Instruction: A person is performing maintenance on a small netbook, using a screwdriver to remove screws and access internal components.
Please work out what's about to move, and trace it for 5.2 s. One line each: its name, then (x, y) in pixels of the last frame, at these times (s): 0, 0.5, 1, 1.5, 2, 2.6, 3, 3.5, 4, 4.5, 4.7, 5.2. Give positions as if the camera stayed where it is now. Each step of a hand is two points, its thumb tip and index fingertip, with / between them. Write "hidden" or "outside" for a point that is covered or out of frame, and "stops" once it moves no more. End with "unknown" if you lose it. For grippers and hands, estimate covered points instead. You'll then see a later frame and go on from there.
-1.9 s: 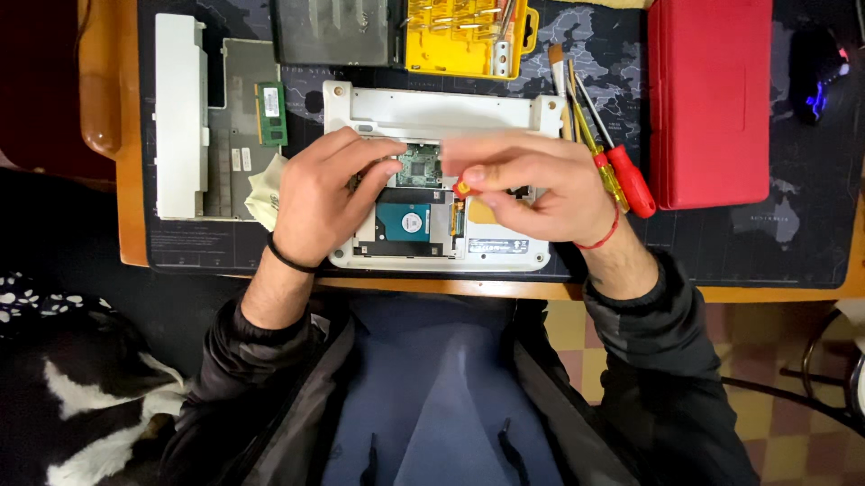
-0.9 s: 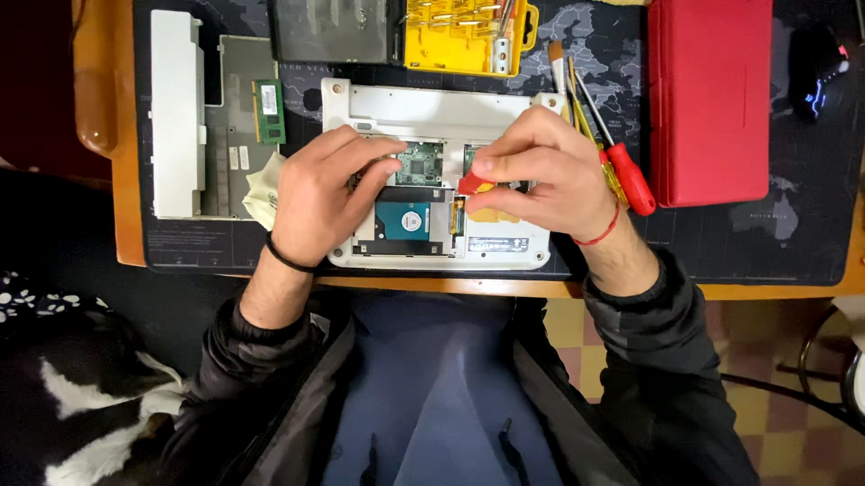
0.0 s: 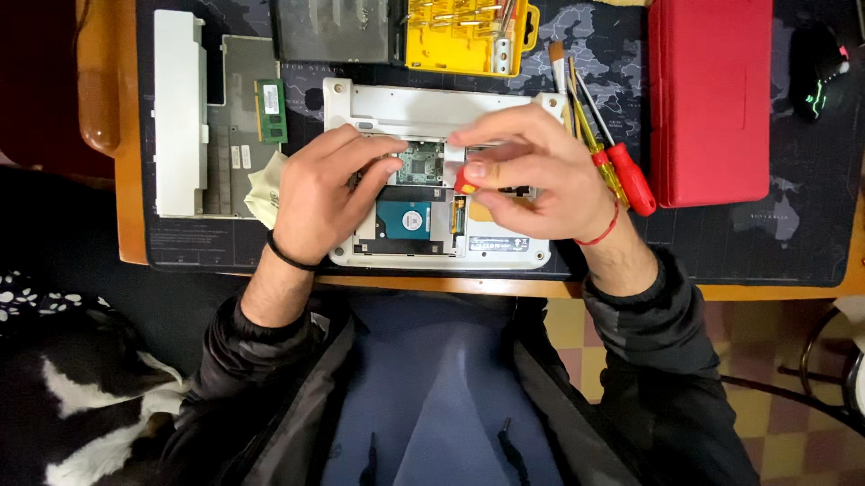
red and yellow screwdriver: (466, 182) (462, 185) (465, 183) (467, 184) (472, 180) (471, 180) (497, 155) (489, 150) (467, 163) (470, 162) stops
left hand: (397, 158)/(406, 148) (398, 155)/(407, 145) (400, 156)/(406, 146) (401, 157)/(407, 145) (399, 156)/(405, 146) (398, 157)/(407, 147) (396, 157)/(405, 146) (415, 177)/(429, 159) (429, 171)/(433, 161) (428, 167)/(440, 155) (427, 168)/(420, 132) (430, 168)/(432, 151)
right hand: (469, 197)/(462, 175) (468, 186)/(456, 176) (470, 188)/(462, 177) (468, 187)/(455, 181) (467, 188)/(466, 162) (470, 184)/(461, 162) (480, 176)/(492, 136) (493, 158)/(535, 126) (461, 176)/(459, 147) (464, 168)/(459, 143) (469, 166)/(461, 150) (480, 159)/(463, 157)

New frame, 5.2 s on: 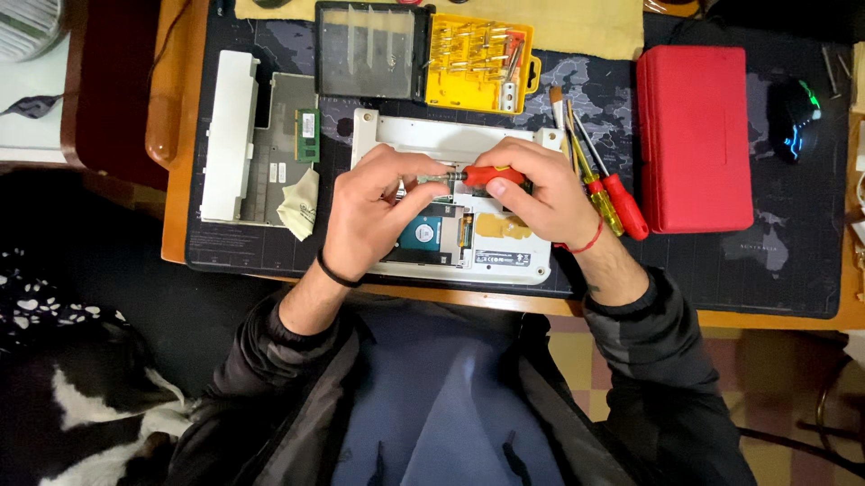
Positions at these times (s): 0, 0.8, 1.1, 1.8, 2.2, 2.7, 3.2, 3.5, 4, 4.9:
red and yellow screwdriver: (482, 175) (487, 174) (493, 168) (525, 133) (461, 38) (444, 59) (425, 75) (424, 77) (436, 62) (527, 150)
left hand: (445, 182)/(447, 166) (435, 182)/(436, 173) (425, 168)/(428, 167) (373, 157)/(379, 143) (357, 156)/(365, 144) (360, 169)/(368, 148) (362, 167)/(367, 143) (362, 167)/(366, 144) (360, 163)/(363, 142) (418, 186)/(439, 176)
right hand: (489, 176)/(474, 175) (494, 171)/(477, 162) (498, 184)/(503, 158) (517, 144)/(546, 111) (459, 55)/(462, 23) (438, 71)/(451, 32) (422, 82)/(426, 46) (424, 87)/(425, 51) (429, 77)/(435, 39) (524, 156)/(534, 115)

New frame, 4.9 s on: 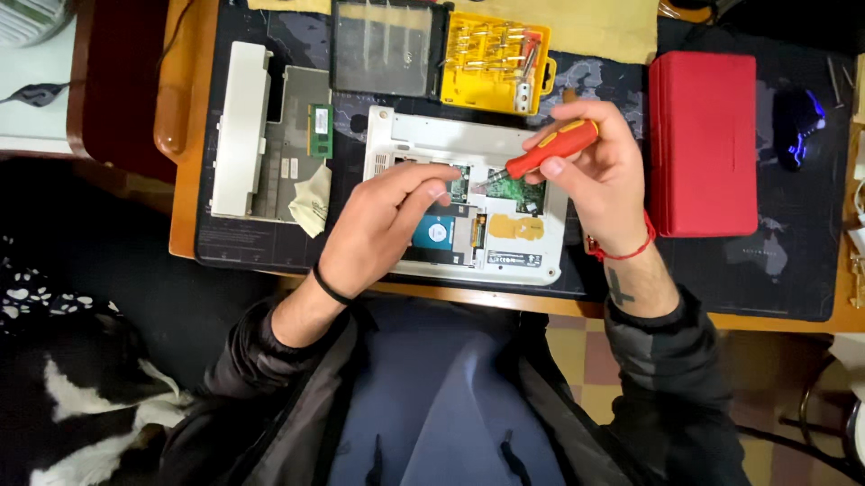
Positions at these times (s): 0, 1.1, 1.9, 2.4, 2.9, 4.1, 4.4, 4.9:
red and yellow screwdriver: (545, 153) (560, 170) (556, 190) (541, 209) (544, 206) (562, 194) (535, 234) (526, 242)
left hand: (436, 185)/(456, 175) (476, 203)/(479, 195) (478, 195)/(483, 198) (476, 189)/(480, 195) (480, 191)/(482, 194) (455, 207)/(449, 178) (428, 217)/(426, 200) (417, 227)/(425, 209)
right hand: (542, 158)/(554, 117) (558, 177)/(571, 131) (546, 195)/(572, 160) (538, 208)/(547, 205) (539, 211)/(556, 200) (556, 203)/(583, 147) (522, 243)/(539, 194) (513, 248)/(528, 209)

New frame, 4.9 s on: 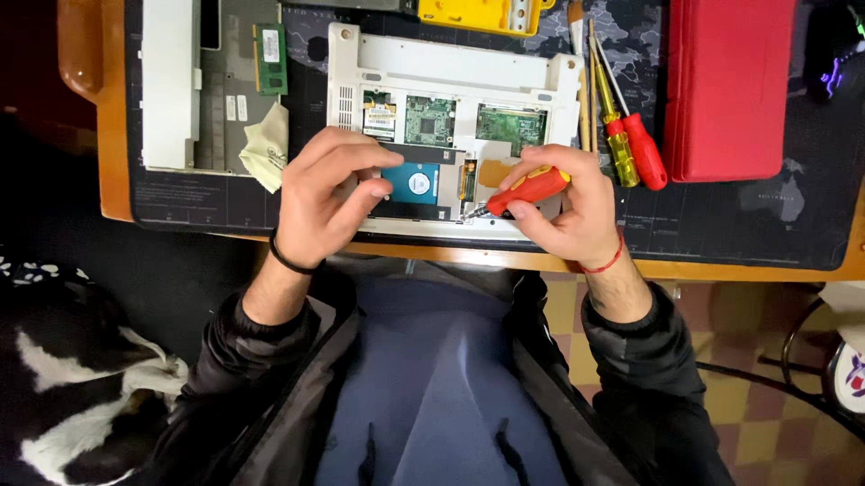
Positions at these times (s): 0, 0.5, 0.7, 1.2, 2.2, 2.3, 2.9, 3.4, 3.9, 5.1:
red and yellow screwdriver: (522, 193) (518, 197) (514, 210) (519, 205) (525, 181) (525, 181) (527, 180) (522, 180) stops
left hand: (394, 177)/(403, 156) (389, 175)/(402, 159) (388, 173)/(404, 156) (391, 173)/(403, 159) (393, 173)/(403, 158) (392, 174)/(402, 159) (440, 213)/(441, 204) (452, 220)/(440, 225) (457, 223)/(442, 223) (454, 225)/(436, 232)
right hand: (507, 201)/(525, 154) (500, 205)/(515, 162) (504, 213)/(506, 180) (505, 215)/(510, 180) (508, 187)/(525, 148) (507, 186)/(526, 147) (512, 185)/(530, 141) (507, 184)/(524, 138) (507, 182)/(523, 139) (508, 190)/(527, 144)

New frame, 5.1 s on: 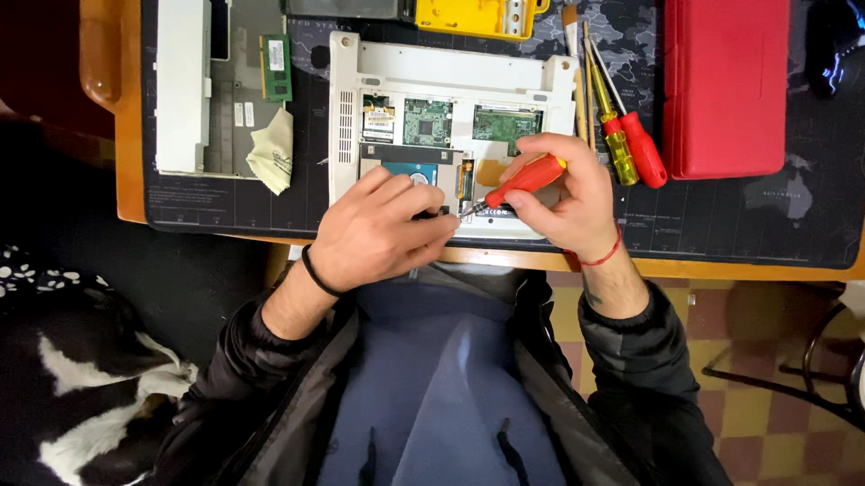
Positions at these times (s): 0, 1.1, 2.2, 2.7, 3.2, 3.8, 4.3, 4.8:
red and yellow screwdriver: (520, 185) (538, 176) (555, 170) (553, 179) (562, 167) (517, 199) (512, 204) (511, 207)
left hand: (453, 224)/(435, 230) (453, 216)/(453, 207) (474, 178)/(482, 177) (472, 173)/(478, 169) (467, 174)/(476, 156) (447, 209)/(438, 211) (443, 220)/(430, 227) (448, 223)/(437, 226)
right hand: (505, 189)/(523, 144) (522, 184)/(546, 141) (554, 175)/(589, 148) (544, 201)/(588, 158) (566, 187)/(577, 142) (506, 220)/(528, 128) (502, 230)/(524, 137) (499, 234)/(519, 143)

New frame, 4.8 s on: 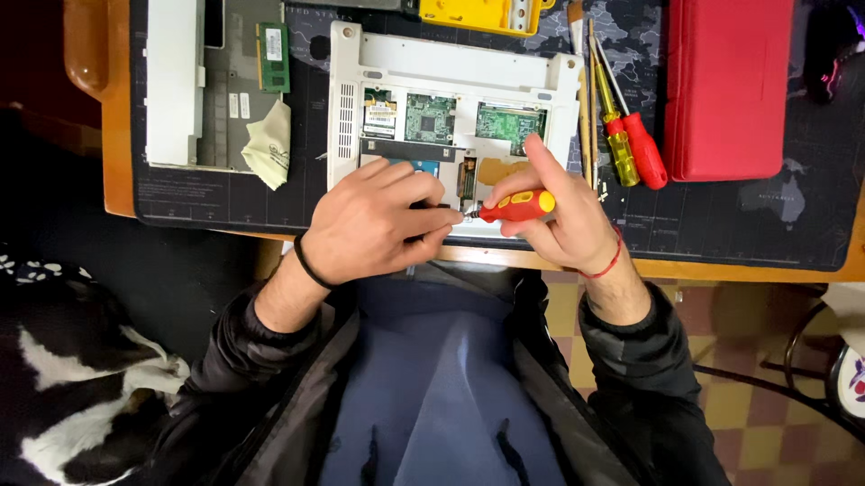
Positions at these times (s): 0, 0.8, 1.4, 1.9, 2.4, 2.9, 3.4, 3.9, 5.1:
red and yellow screwdriver: (515, 207) (513, 208) (511, 202) (511, 196) (495, 200) (507, 193) (509, 191) (555, 146) (561, 172)
left hand: (452, 222)/(440, 224) (454, 223)/(432, 228) (455, 223)/(435, 227) (454, 222)/(433, 227) (453, 223)/(432, 228) (446, 217)/(428, 227) (445, 216)/(433, 220) (465, 189)/(477, 169) (471, 167)/(477, 161)
right hand: (502, 234)/(525, 142) (503, 233)/(522, 145) (501, 227)/(519, 138) (500, 219)/(520, 125) (488, 221)/(490, 138) (500, 217)/(505, 132) (501, 216)/(511, 127) (569, 152)/(567, 99) (562, 191)/(587, 152)

